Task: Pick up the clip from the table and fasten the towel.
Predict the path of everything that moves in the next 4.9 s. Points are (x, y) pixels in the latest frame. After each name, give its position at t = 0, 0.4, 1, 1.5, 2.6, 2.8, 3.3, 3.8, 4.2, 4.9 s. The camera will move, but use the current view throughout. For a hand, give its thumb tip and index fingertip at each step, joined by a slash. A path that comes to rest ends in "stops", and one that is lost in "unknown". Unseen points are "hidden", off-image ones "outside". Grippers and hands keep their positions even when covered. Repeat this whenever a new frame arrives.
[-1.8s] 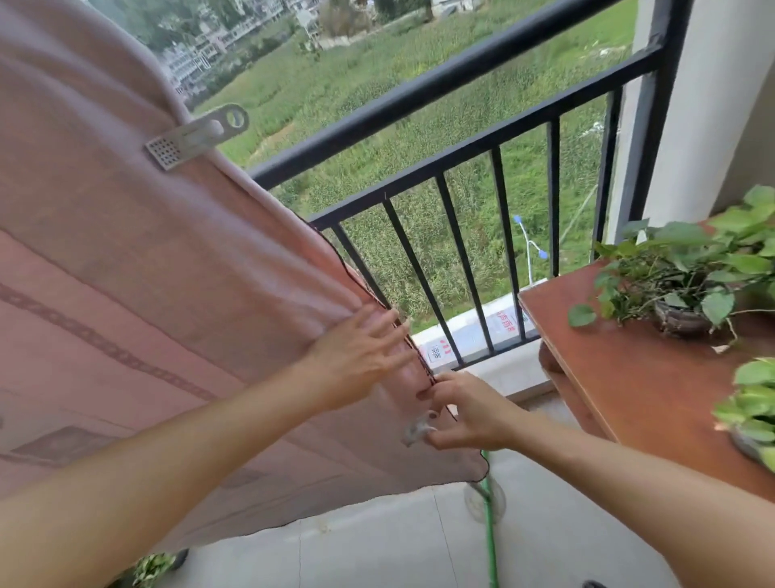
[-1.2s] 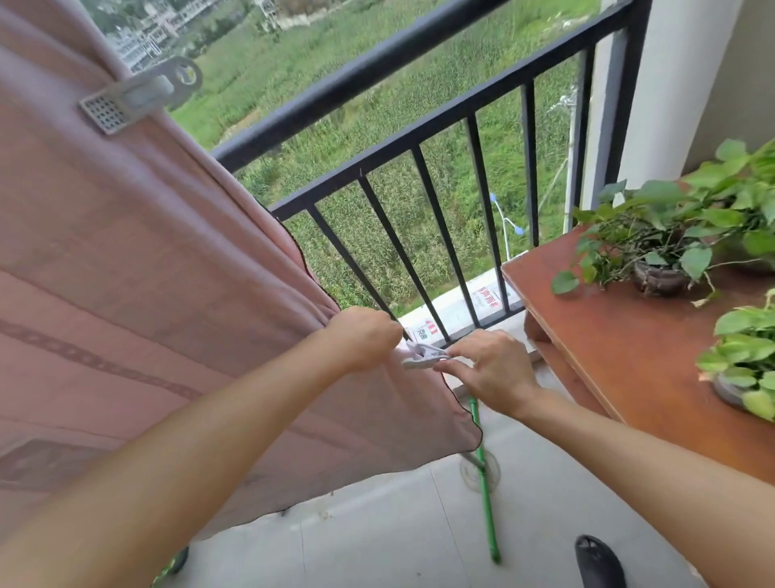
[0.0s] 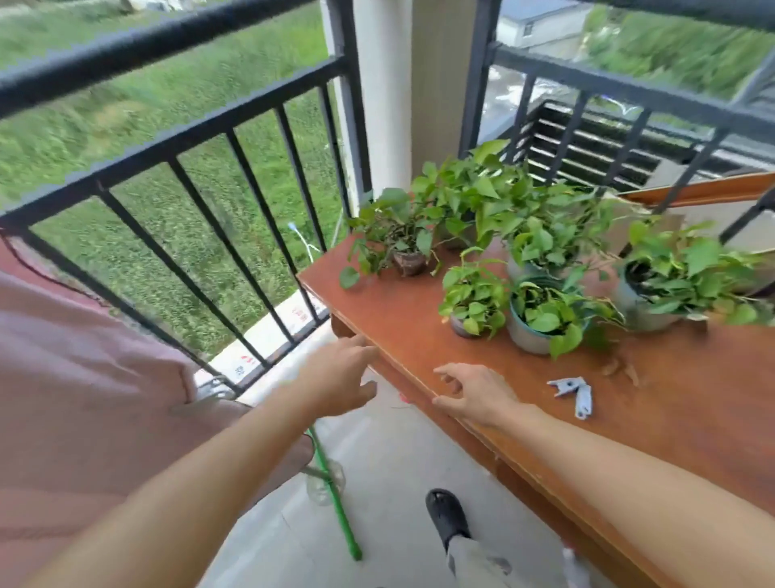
gray plastic clip: (584, 401) (584, 401) (620, 401) (513, 381) hidden hidden hidden hidden hidden hidden
gray plastic clip: (566, 386) (566, 386) (573, 383) (454, 408) hidden hidden hidden hidden hidden hidden
left hand: (378, 377)/(386, 354) (514, 441)/(516, 423) (569, 394)/(557, 379) (456, 407)/(444, 407) unknown
right hand: (433, 399)/(433, 371) (593, 409)/(596, 408) (627, 414)/(634, 417) (520, 391)/(510, 376) unknown

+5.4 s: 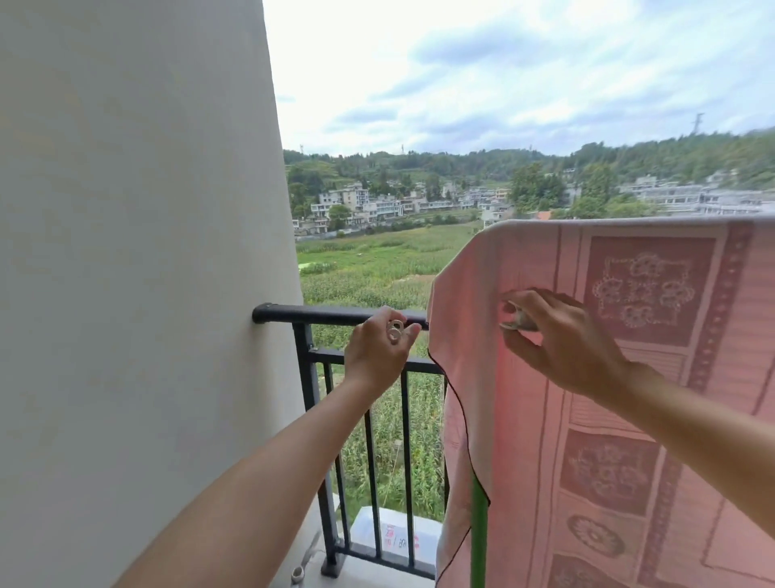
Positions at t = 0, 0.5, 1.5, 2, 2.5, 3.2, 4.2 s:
pink patterned towel: (618, 412) (618, 412) (549, 409) (552, 398) (561, 412) (548, 404) (574, 405)
gray plastic clip: (521, 319) (492, 259) (445, 226) (432, 201) (435, 229) (439, 264) (422, 285)
gray plastic clip: (396, 330) (391, 268) (356, 237) (372, 286) (412, 327) (417, 335) (420, 330)
left hand: (418, 324)/(404, 323) (418, 280)/(418, 280) (383, 235)/(376, 226) (402, 297)/(394, 294) (445, 326)/(439, 316) (446, 330)/(441, 312) (447, 331)/(438, 340)
right hand: (504, 328)/(507, 302) (468, 264)/(474, 236) (429, 252)/(438, 239) (405, 228)/(424, 219) (459, 243)/(470, 232) (440, 294)/(442, 278) (405, 279)/(410, 271)

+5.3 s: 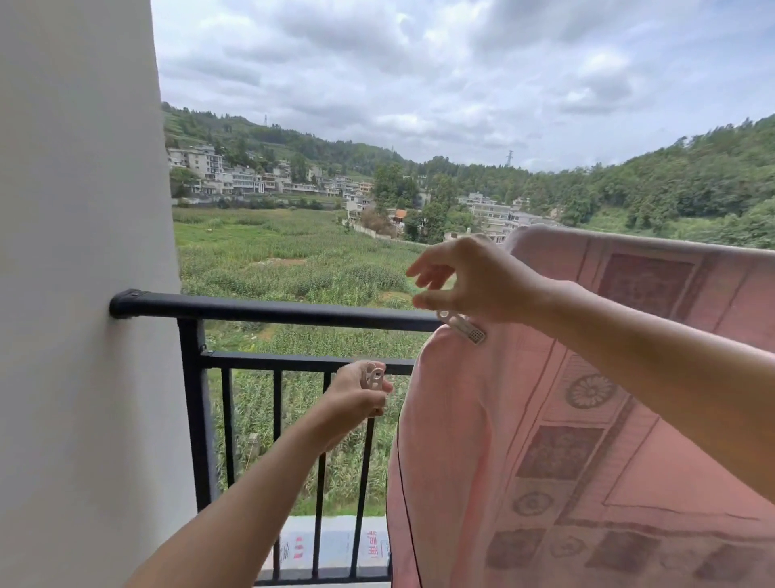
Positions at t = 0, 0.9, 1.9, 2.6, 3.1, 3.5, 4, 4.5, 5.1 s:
pink patterned towel: (593, 430) (593, 430) (525, 431) (562, 420) (543, 445) (553, 444) (572, 452) (640, 435) (640, 435)
gray plastic clip: (373, 377) (513, 526) (395, 518) (369, 485) (368, 541) (389, 554) (396, 551) (397, 538) (489, 575)
left hand: (388, 402)/(389, 373) (431, 555)/(404, 542) (377, 543)/(360, 539) (406, 569)/(410, 584) (396, 577)/(404, 585) (397, 571)/(401, 579) (395, 567)/(394, 567) (346, 505)/(349, 503) (543, 353)/(541, 353)
right hand: (416, 307)/(408, 275) (494, 521)/(495, 520) (402, 519)/(396, 499) (383, 477)/(382, 470) (381, 529)/(378, 527) (400, 538)/(396, 543) (408, 537)/(411, 543) (415, 548)/(410, 537) (629, 373)/(624, 366)

